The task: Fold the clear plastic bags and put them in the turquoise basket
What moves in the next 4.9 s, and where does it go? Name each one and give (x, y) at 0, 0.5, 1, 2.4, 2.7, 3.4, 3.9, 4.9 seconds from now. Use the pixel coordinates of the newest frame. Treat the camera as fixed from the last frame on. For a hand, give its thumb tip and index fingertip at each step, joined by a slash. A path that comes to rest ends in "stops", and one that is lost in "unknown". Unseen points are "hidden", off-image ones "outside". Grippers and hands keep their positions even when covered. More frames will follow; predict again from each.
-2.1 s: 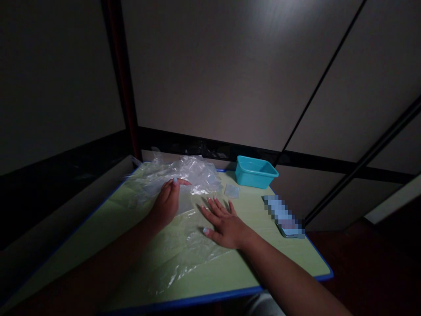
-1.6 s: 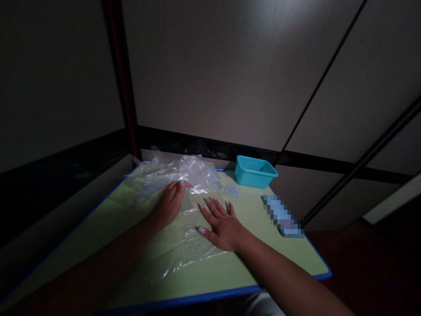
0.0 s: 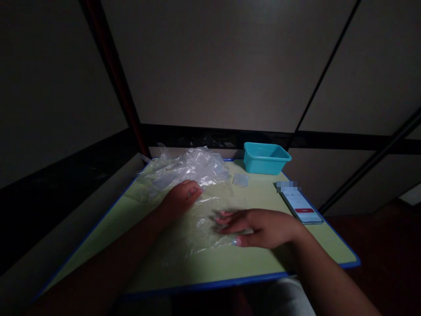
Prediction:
clear plastic bag: (195, 230) (200, 229) (200, 231) (216, 213) (214, 212) (219, 207) (220, 215) (217, 219)
left hand: (201, 190)/(200, 194) (209, 203)/(208, 185) (209, 217)/(210, 190) (213, 216)/(218, 214) (211, 210)/(212, 212) (211, 202)/(204, 208) (212, 202)/(206, 211) (207, 213)/(197, 216)
right hand: (235, 249)/(214, 237) (241, 295)/(214, 252) (238, 295)/(215, 244) (233, 221)/(220, 220) (235, 221)/(220, 213) (241, 211)/(244, 211) (243, 215)/(243, 216) (249, 216)/(243, 216)

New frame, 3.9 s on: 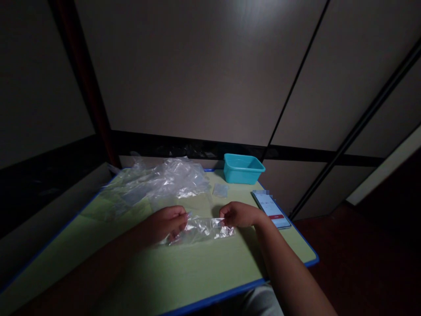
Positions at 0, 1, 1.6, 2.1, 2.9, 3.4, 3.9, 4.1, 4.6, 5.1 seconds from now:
left hand: (191, 216)/(184, 226) (185, 228)/(173, 233) (186, 231)/(180, 236) (189, 228)/(180, 234) (190, 228)/(182, 234) (189, 226)/(183, 233) stops

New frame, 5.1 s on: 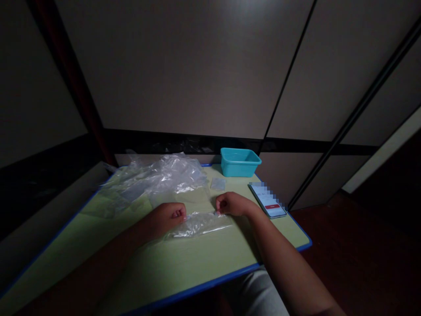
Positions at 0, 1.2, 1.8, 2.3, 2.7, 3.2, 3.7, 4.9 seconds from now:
clear plastic bag: (197, 224) (197, 223) (199, 222) (199, 222) (201, 221) (199, 217) (198, 219) (195, 214)
left hand: (187, 218)/(182, 223) (188, 217)/(188, 215) (195, 233)/(210, 221) (190, 229)/(206, 218) (190, 230)/(207, 221) (190, 227)/(206, 220) (192, 228)/(204, 218) (191, 224)/(196, 208)
right hand: (218, 216)/(219, 214) (221, 215)/(222, 212) (221, 214)/(221, 212) (220, 214)/(221, 212) (222, 210)/(225, 209) (220, 197)/(221, 202) (206, 204)/(209, 217) (195, 216)/(194, 199)

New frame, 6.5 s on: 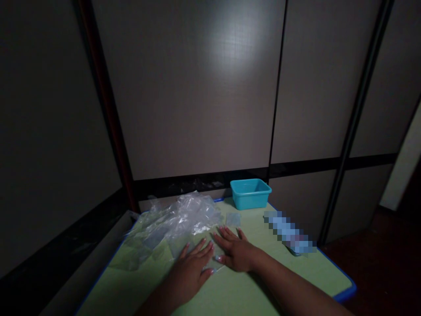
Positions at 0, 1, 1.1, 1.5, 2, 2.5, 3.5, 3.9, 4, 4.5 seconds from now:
left hand: (209, 272)/(219, 250) (210, 273)/(216, 251) (209, 273)/(216, 250) (207, 268)/(211, 248) (206, 264)/(211, 249) (208, 275)/(216, 254) (213, 279)/(207, 267) (209, 277)/(205, 274) (209, 275)/(205, 274) (207, 287)/(202, 278)
right hand: (217, 262)/(214, 234) (217, 264)/(215, 233) (218, 263)/(215, 233) (221, 262)/(220, 234) (226, 248)/(224, 227) (227, 242)/(224, 228) (229, 253)/(227, 225) (221, 248)/(215, 231) (220, 252)/(214, 234) unknown

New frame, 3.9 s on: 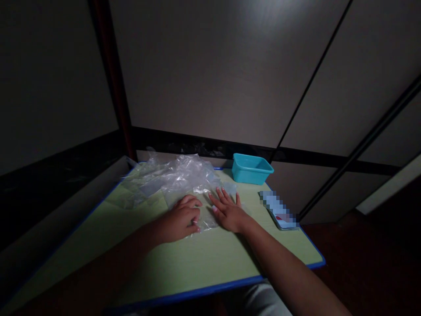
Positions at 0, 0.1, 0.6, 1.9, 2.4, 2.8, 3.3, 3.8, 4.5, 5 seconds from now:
clear plastic bag: (210, 218) (210, 218) (210, 217) (206, 218) (206, 217) (208, 219) (209, 217) (205, 219) stops
left hand: (198, 229)/(195, 226) (198, 228)/(195, 226) (195, 237)/(192, 229) (188, 232)/(183, 222) (181, 236)/(179, 229) (189, 242)/(191, 228) (183, 228)/(192, 228) (187, 238)/(193, 232) (181, 238)/(179, 233) (172, 229)/(176, 231)

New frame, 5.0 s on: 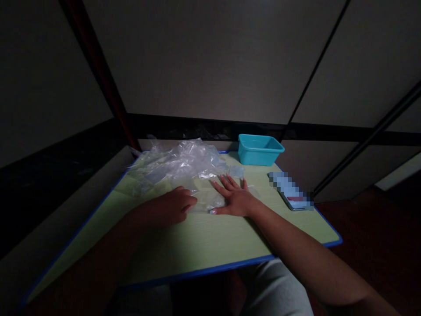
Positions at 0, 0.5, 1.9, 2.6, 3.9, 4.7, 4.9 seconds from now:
left hand: (179, 213)/(183, 215) (205, 207)/(198, 203) (232, 225)/(227, 196) (227, 226)/(218, 199) (215, 213)/(212, 192) (196, 213)/(196, 192) (194, 214)/(192, 193)

